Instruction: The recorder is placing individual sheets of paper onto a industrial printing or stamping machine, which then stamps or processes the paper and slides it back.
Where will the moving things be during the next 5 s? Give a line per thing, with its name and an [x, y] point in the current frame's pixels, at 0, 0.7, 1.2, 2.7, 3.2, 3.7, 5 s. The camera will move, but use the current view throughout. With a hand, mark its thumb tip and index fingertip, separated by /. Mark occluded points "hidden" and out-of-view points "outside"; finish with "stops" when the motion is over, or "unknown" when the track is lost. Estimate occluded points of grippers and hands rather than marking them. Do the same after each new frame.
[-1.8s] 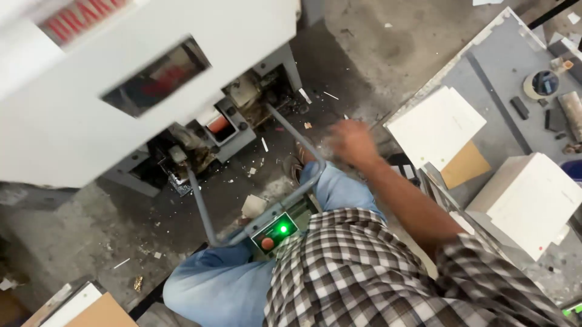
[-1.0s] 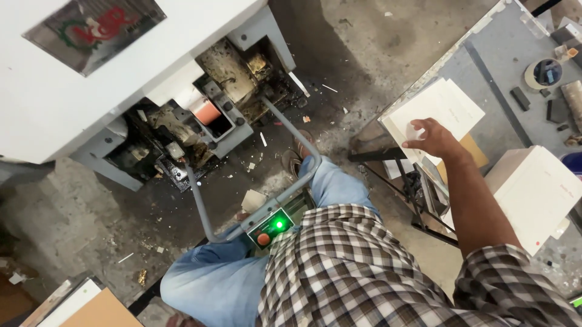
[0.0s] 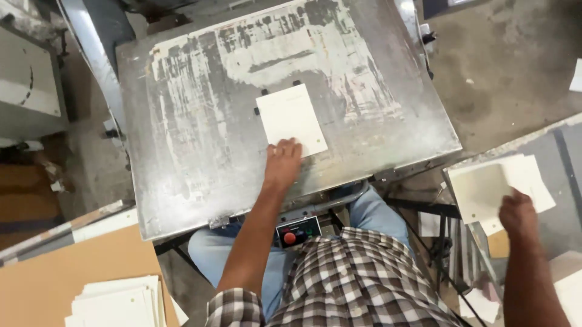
white paper sheet: [291, 120] [104, 186] outside hidden hidden hidden outside
white paper sheet: [482, 191] [314, 130] [280, 123] hidden hidden hidden [257, 134]
white paper sheet: [523, 186] [523, 186] [523, 186] [523, 186] [515, 188] [513, 191] [386, 95]
left hand: [299, 158]/[295, 140] [115, 232]/[118, 217] [156, 321]/[146, 316] unknown
right hand: [514, 194]/[513, 186] [339, 157]/[330, 140] [310, 150]/[296, 140] [415, 165]/[425, 150] [465, 203]/[491, 187] [471, 207]/[487, 188] [402, 140]/[398, 125]

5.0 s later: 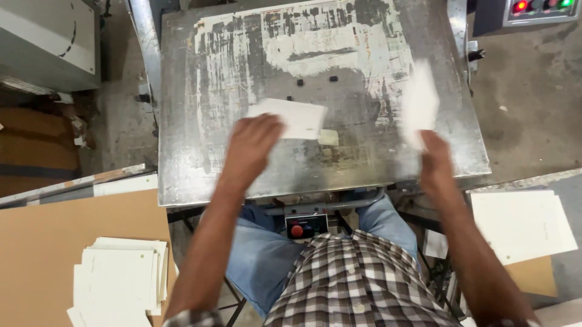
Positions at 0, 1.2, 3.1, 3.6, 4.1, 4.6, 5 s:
white paper sheet: [289, 119] [116, 281] [116, 281] [116, 281] [116, 281] [116, 281] hidden
white paper sheet: [419, 104] [313, 117] hidden hidden [333, 112] [246, 120] [74, 266]
white paper sheet: [520, 225] [520, 225] [537, 224] [535, 228] [576, 220] [366, 124] [322, 117]
left hand: [257, 138]/[278, 127] [199, 285]/[187, 274] unknown
right hand: [427, 152]/[425, 137] [333, 148]/[321, 137] [479, 230]/[493, 218] [485, 233]/[494, 220] [563, 231]/[562, 225] [375, 159]/[374, 138] [343, 153]/[329, 138]

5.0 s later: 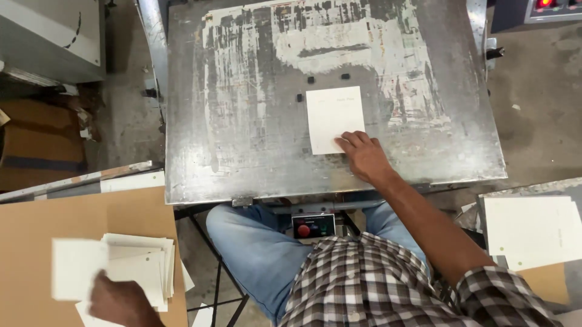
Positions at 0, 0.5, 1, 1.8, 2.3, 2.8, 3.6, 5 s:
white paper sheet: [82, 270] [115, 294] [123, 286] [123, 286] [123, 286] [123, 286] [123, 286] hidden
white paper sheet: [336, 120] [327, 119] [330, 127] hidden hidden hidden [348, 115] [122, 294]
white paper sheet: [533, 230] [533, 230] [533, 230] [533, 230] [547, 231] [547, 233] outside [332, 118]
left hand: [111, 282]/[112, 275] [172, 291]/[158, 282] [231, 283]/[222, 270] unknown
right hand: [354, 155]/[340, 140] [346, 150]/[335, 137] [328, 154]/[333, 130] [431, 171]/[444, 157] [484, 234]/[514, 226] [492, 239]/[511, 225] outside/[581, 237] [349, 149]/[339, 138]

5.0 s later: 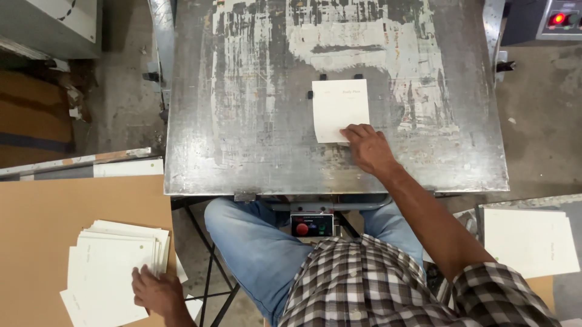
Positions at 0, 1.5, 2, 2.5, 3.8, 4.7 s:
white paper sheet: [111, 275] hidden hidden hidden [141, 282] hidden
white paper sheet: [341, 110] hidden hidden hidden [331, 131] [116, 281]
white paper sheet: [530, 242] [530, 242] [540, 241] [536, 243] [424, 120] [348, 113]
right hand: [355, 144]/[345, 132] [467, 200]/[488, 191] [491, 242]/[517, 236] [494, 248]/[510, 236] [442, 164]/[440, 146] [364, 148]/[353, 134]

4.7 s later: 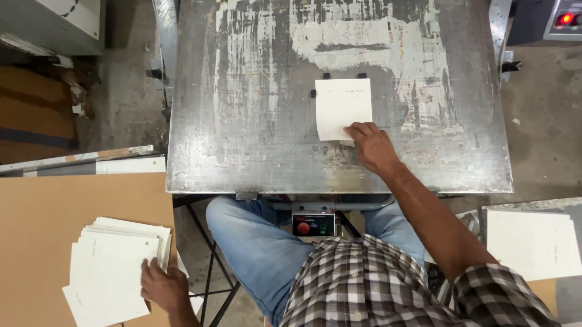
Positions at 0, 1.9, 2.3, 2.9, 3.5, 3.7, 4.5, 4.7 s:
white paper sheet: [114, 272] hidden hidden [138, 259] [138, 259] [138, 259] hidden hidden
white paper sheet: [344, 109] hidden hidden [393, 83] [369, 112] [285, 96] [126, 261] [126, 261]
white paper sheet: [532, 244] [551, 239] [547, 240] [552, 244] [575, 181] [480, 112] [348, 112] [346, 110]
right hand: [360, 143]/[349, 130] [481, 236]/[510, 229] [487, 238]/[506, 227] [491, 238]/[509, 230] [557, 207]/[550, 198] [464, 162]/[464, 145] [363, 145]/[350, 131] [362, 143]/[349, 130]

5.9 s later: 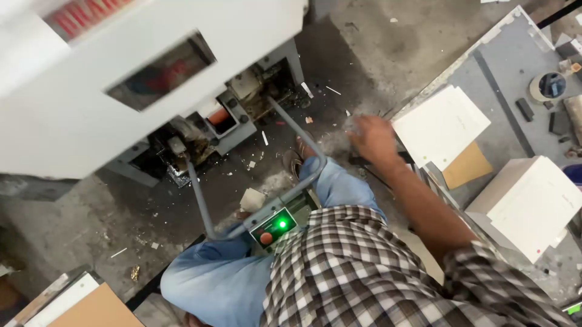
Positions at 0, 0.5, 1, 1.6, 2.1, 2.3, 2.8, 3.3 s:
white paper sheet: hidden hidden hidden [196, 121] [207, 139] [124, 185] outside outside
white paper sheet: [443, 125] [442, 119] [437, 122] [437, 124] [377, 49] [255, 109] [207, 140] [204, 140]
right hand: [346, 135]/[351, 118] [405, 147]/[419, 126] [407, 150]/[414, 131] [470, 120]/[468, 117] [399, 89]/[392, 82] [298, 137]/[280, 124] [249, 161]/[228, 154] [243, 158]/[226, 153]

